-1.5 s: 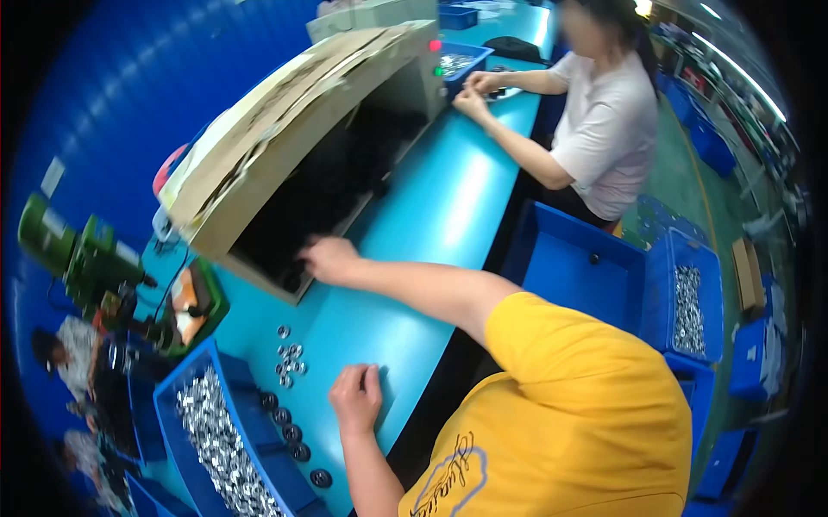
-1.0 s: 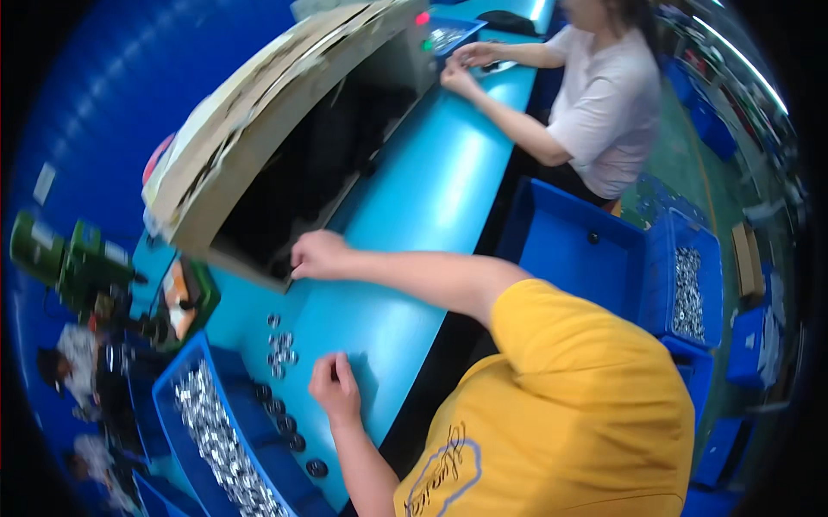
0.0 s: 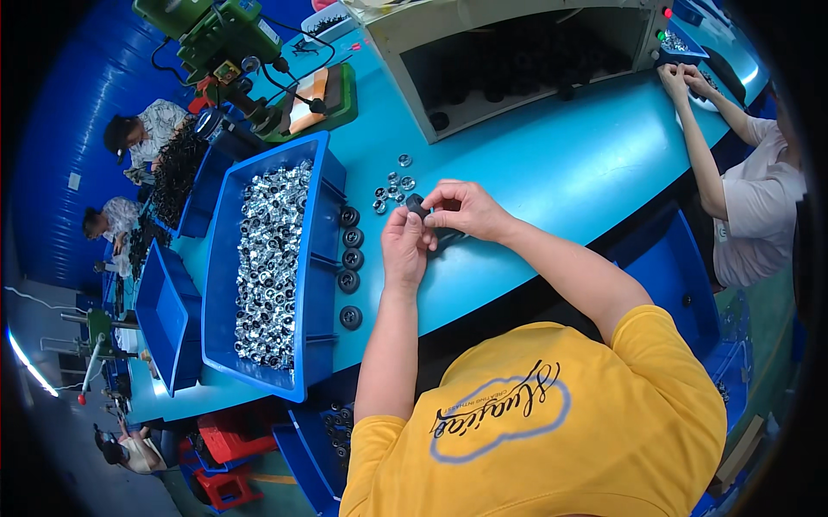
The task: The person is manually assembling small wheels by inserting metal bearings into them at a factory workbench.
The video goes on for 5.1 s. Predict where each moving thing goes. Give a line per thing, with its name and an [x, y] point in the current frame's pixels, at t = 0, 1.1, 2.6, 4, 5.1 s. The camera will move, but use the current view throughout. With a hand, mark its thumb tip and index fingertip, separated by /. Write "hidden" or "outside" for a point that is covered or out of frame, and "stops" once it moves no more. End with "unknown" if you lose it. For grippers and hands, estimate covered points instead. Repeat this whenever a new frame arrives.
right hand: [428, 223]/[429, 215] [431, 229]/[439, 217] [421, 218]/[412, 204] [425, 222]/[419, 202] [424, 220]/[417, 197]

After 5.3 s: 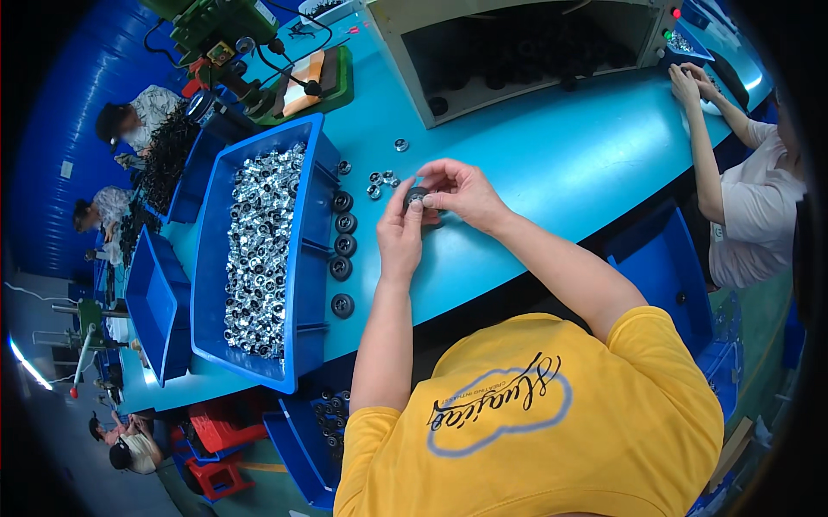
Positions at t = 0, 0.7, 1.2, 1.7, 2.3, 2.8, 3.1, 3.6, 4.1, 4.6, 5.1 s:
left hand: [419, 201]/[415, 179] [415, 200]/[416, 182] [436, 209]/[416, 178] [427, 210]/[419, 181] [437, 212]/[425, 183] [427, 204]/[424, 185] [417, 204]/[416, 186] [439, 210]/[421, 182] [434, 207]/[422, 184] [444, 213]/[426, 183] [433, 207]/[411, 200]
right hand: [424, 201]/[419, 178] [425, 198]/[419, 174] [428, 192]/[424, 173] [424, 201]/[423, 184] [422, 204]/[423, 194] [424, 190]/[422, 189] [421, 196]/[418, 191] [420, 198]/[423, 191] [425, 183]/[420, 189] stops

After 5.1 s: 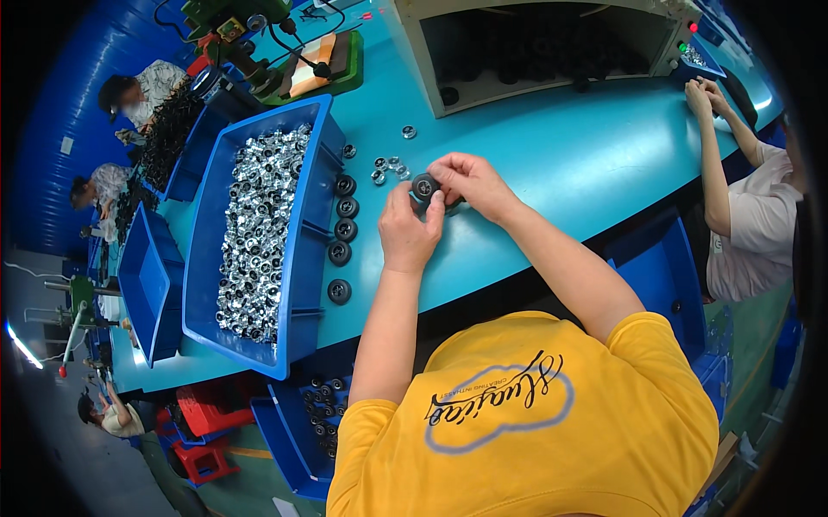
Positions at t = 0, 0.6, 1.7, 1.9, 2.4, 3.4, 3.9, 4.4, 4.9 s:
black rubber wheel: [424, 189] [427, 189] [375, 247] stops
black rubber wheel: [449, 96] [449, 96] [449, 96] [449, 96] [461, 97] [419, 183] [430, 179] [429, 185] [425, 185]
shiny metal bearing: [424, 187] [427, 188] [375, 247] stops
shiny metal bearing: [349, 151] [349, 151] [352, 147] [433, 138] [462, 148] stops
left hand: [439, 196]/[417, 188] [442, 195]/[419, 176] [503, 260]/[497, 245] [499, 257]/[478, 250] [494, 243]/[475, 242] [417, 192]/[420, 190] [424, 192]/[425, 191] [430, 196]/[429, 198] [416, 190]/[421, 188]
right hand: [435, 167]/[429, 173] [434, 175]/[430, 176] [356, 154]/[359, 143] [432, 150]/[434, 137] [459, 107]/[463, 99] [430, 196]/[434, 192] [432, 195]/[438, 192] [432, 187]/[431, 194] [431, 203]/[434, 196]

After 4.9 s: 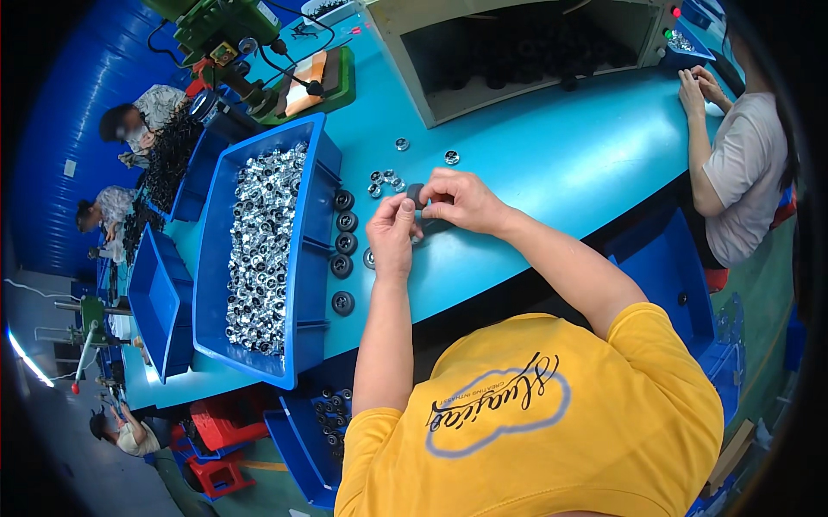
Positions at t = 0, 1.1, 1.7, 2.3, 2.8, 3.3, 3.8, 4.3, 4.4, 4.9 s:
black rubber wheel: [417, 196] [404, 196] [412, 193] [414, 196] [417, 196] [417, 200] [423, 199] [429, 196] [429, 194] [438, 188]
shiny metal bearing: [452, 156] [451, 157] [429, 187] [426, 196] [418, 200] [417, 204] [424, 201] hidden hidden hidden
left hand: [410, 201]/[416, 199] [398, 201]/[407, 197] [407, 199]/[409, 192] [414, 202]/[415, 193] [414, 200]/[410, 191] [416, 201]/[413, 193] [428, 204]/[417, 186] [434, 209]/[419, 180] [432, 209]/[417, 180] [446, 211]/[444, 187]
right hand: [426, 213]/[428, 206] [453, 169]/[451, 152] [437, 197]/[426, 178] [433, 204]/[423, 183] [429, 204]/[419, 175] [421, 207]/[422, 194] [423, 201]/[427, 194] [428, 193]/[430, 190] stops

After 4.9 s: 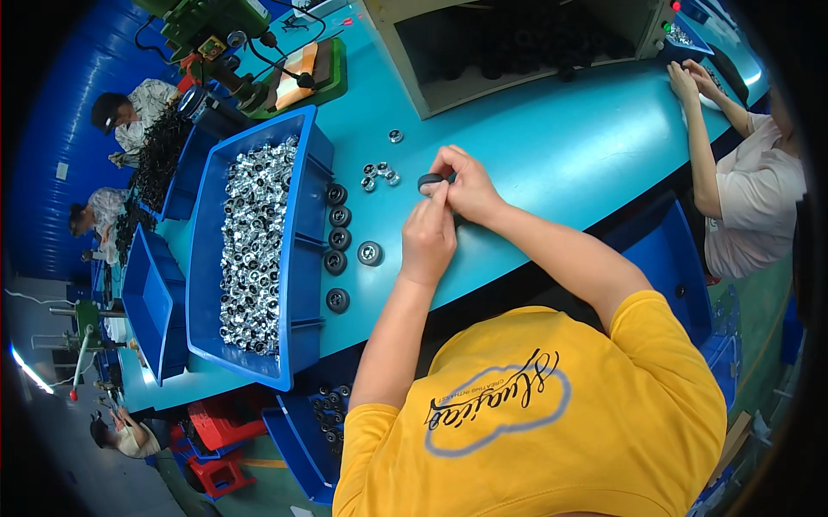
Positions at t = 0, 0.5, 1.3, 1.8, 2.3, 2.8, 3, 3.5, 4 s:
black rubber wheel: [433, 181] [412, 189] [416, 192] [414, 190] [409, 193] [352, 162] [345, 175] stops
shiny metal bearing: hidden [413, 190] [420, 192] [414, 190] [383, 183] [355, 177] [345, 175] stops
left hand: [441, 204]/[439, 180] [417, 193]/[408, 173] [429, 201]/[409, 174] [428, 200]/[409, 172] [416, 190]/[413, 187] [464, 217]/[453, 224] [463, 220]/[452, 226] [464, 221]/[451, 229] [446, 204]/[438, 202]
right hand: [418, 187]/[427, 179] [419, 184]/[419, 186] [421, 188]/[418, 185] [423, 181]/[415, 182] [424, 201]/[413, 185] [352, 157]/[355, 150] [353, 151]/[351, 150] [458, 86]/[440, 63] [448, 121]/[448, 110]

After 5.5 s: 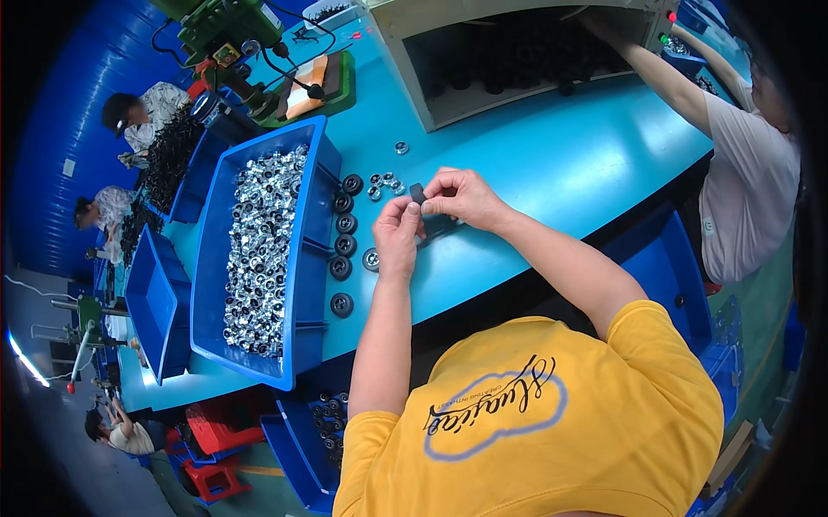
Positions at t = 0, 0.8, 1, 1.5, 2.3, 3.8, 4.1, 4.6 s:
black rubber wheel: [418, 195] [420, 198] [423, 195] [419, 198] [394, 194] [404, 204] [398, 208] [410, 206]
shiny metal bearing: [401, 147] [401, 147] [401, 147] [401, 147] [426, 167] [406, 208] stops
left hand: [413, 203]/[419, 201] [409, 203]/[420, 203] [428, 208]/[425, 202] [416, 206]/[419, 208] [377, 197]/[401, 194] [410, 203]/[405, 191] [407, 205]/[402, 192] [411, 205]/[412, 192]
right hand: [423, 209]/[429, 204] [424, 216]/[433, 207] [426, 207]/[434, 201] [424, 199]/[435, 202] [424, 160]/[417, 160] [429, 190]/[425, 178] [418, 209]/[412, 193] [416, 212]/[416, 193]

